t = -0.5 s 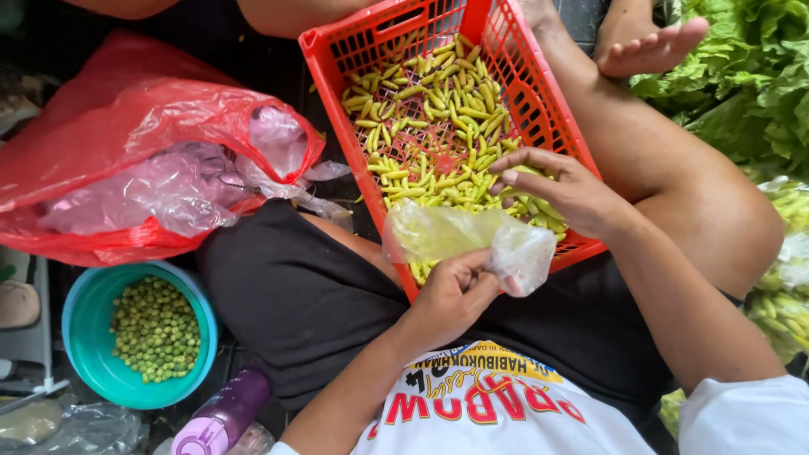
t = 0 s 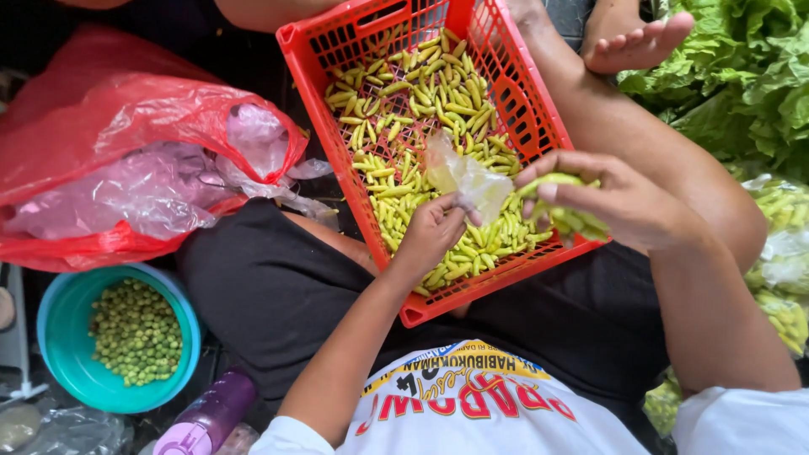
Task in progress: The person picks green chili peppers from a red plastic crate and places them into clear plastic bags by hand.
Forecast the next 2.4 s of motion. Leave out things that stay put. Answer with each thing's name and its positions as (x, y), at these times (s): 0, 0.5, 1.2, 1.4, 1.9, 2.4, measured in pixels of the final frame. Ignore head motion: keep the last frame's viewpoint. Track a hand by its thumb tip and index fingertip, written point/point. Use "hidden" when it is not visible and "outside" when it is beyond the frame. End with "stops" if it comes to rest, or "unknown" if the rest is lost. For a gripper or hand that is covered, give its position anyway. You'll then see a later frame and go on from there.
small clear plastic bag: (465, 179) (439, 179) (438, 181) (448, 186) (459, 209) (457, 206)
handful of green chili peppers: (565, 206) (536, 208) (538, 202) (531, 210) (497, 231) (480, 238)
left hand: (467, 210)/(479, 224) (481, 219)/(486, 230) (473, 212)/(488, 224) (474, 212)/(497, 223) (476, 214)/(496, 232) (473, 213)/(490, 230)
right hand: (537, 191)/(514, 187) (507, 174)/(491, 195) (540, 202)/(495, 173) (544, 207)/(498, 198) (523, 222)/(496, 220) (509, 183)/(495, 178)

